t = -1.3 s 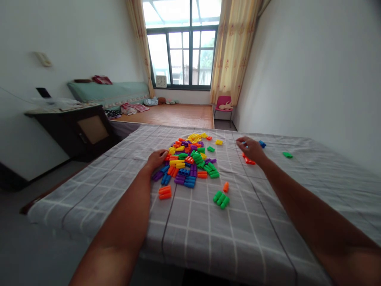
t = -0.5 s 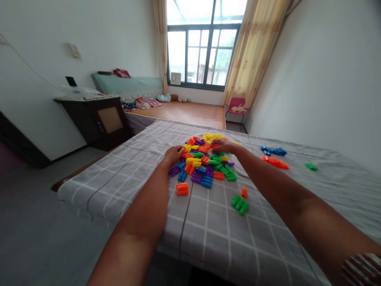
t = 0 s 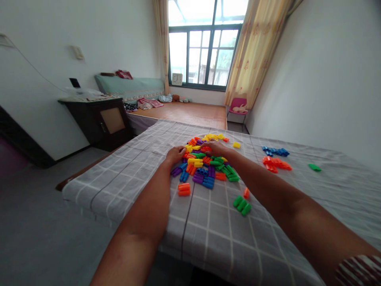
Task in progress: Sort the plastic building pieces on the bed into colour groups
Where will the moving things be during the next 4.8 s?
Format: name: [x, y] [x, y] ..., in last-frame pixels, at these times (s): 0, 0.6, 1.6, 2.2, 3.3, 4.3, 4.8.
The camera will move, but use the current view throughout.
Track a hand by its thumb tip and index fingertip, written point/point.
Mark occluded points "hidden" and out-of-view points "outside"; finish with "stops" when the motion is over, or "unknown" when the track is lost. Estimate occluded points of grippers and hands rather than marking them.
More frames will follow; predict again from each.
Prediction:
orange building piece: [221, 150] [243, 149] [292, 172] [281, 169] [284, 172] stops
orange building piece: hidden hidden hidden hidden [208, 152] [226, 149] [241, 152]

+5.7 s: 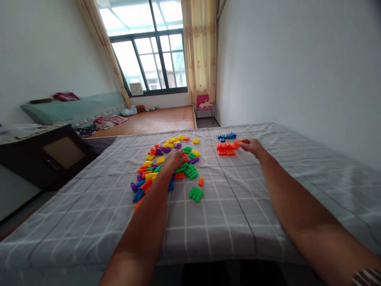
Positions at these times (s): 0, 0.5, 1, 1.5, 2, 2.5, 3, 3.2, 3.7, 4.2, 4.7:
orange building piece: [184, 156] [189, 149] [202, 153] [226, 148] [223, 148] hidden hidden hidden hidden hidden hidden
orange building piece: hidden [153, 151] [153, 151] [153, 151] [153, 151] [152, 151] [160, 152] [185, 151] [225, 141] [235, 148] hidden
left hand: [184, 158]/[186, 154] [189, 152]/[189, 146] [200, 160]/[199, 151] [185, 156]/[187, 153] [182, 159]/[184, 157] [152, 151]/[154, 147] [162, 157]/[162, 153] [184, 154]/[185, 152] [179, 146]/[179, 142] [132, 165]/[133, 163] [135, 166]/[139, 164]
right hand: [237, 144]/[240, 144] [229, 142]/[230, 145] [205, 152]/[207, 148] [226, 148]/[223, 145] [223, 150]/[222, 149] [218, 150]/[215, 149] [215, 152]/[212, 151] [207, 157]/[204, 150] [220, 145]/[221, 138] [230, 153]/[231, 147] [208, 148]/[208, 147]

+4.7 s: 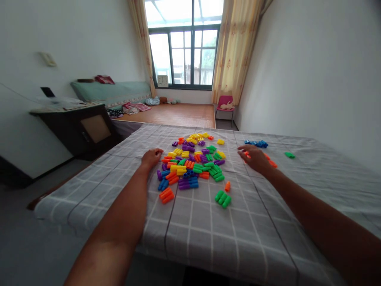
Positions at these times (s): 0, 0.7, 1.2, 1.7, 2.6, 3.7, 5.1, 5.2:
orange building piece: [182, 141] [181, 142] [227, 137] [273, 156] [273, 161] stops
right hand: [240, 152]/[239, 150] [182, 144]/[182, 141] [226, 138]/[227, 137] [272, 155]/[273, 156] [273, 157]/[272, 157] [276, 153]/[274, 157] [198, 161]/[195, 157] [200, 158]/[199, 157]

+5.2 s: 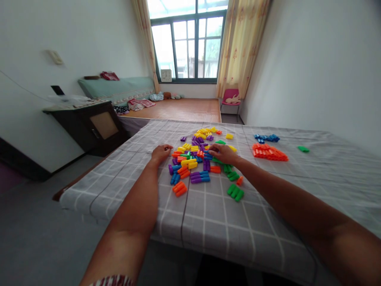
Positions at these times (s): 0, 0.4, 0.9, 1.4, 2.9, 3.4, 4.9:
purple building piece: hidden hidden hidden [200, 148] [266, 165] stops
green building piece: hidden hidden hidden hidden [224, 142] [224, 142] [276, 130]
right hand: [209, 153]/[208, 151] [209, 151]/[204, 149] [217, 144]/[213, 143] [203, 150]/[199, 147] [270, 165]/[276, 171] [267, 170]/[264, 163] [273, 132]/[277, 130]

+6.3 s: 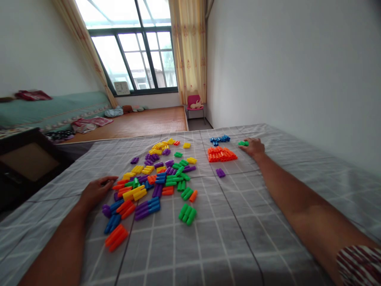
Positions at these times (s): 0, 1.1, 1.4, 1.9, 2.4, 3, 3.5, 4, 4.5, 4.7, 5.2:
green building piece: [244, 144] [237, 147] stops
blue building piece: [161, 179] [161, 179] [161, 179] [166, 170] [221, 140] [220, 144] [213, 149] [213, 149] hidden hidden hidden
blue building piece: hidden hidden hidden hidden [149, 185] [149, 185] [149, 188] [155, 171] [227, 140] [226, 143] [220, 150]
right hand: [240, 145]/[244, 141] [235, 139]/[233, 135] [185, 167]/[181, 164] [166, 175]/[162, 168] [219, 139]/[221, 139] [219, 140]/[221, 139] [150, 193]/[146, 189] [161, 177]/[157, 168] [222, 135]/[222, 132] [225, 137]/[226, 134] [167, 184]/[165, 182]

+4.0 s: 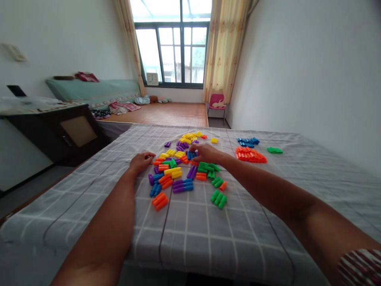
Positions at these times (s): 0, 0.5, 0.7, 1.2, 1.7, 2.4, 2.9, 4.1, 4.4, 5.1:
blue building piece: [192, 155] [261, 141] [258, 144] [260, 147] [260, 147] hidden hidden hidden hidden hidden
blue building piece: [188, 185] [188, 185] [188, 185] [188, 185] [188, 185] [258, 143] [245, 139] hidden hidden hidden
blue building piece: [158, 177] [158, 177] [158, 177] [158, 177] [158, 177] [158, 177] [158, 177] [159, 179] [189, 151] [249, 137]
right hand: [195, 161]/[192, 153] [255, 136]/[255, 133] [257, 138]/[258, 135] [203, 168]/[200, 166] [189, 192]/[179, 184] [254, 140]/[260, 143] [241, 137]/[243, 137] [161, 183]/[155, 180] [193, 155]/[185, 150] [250, 140]/[246, 135]

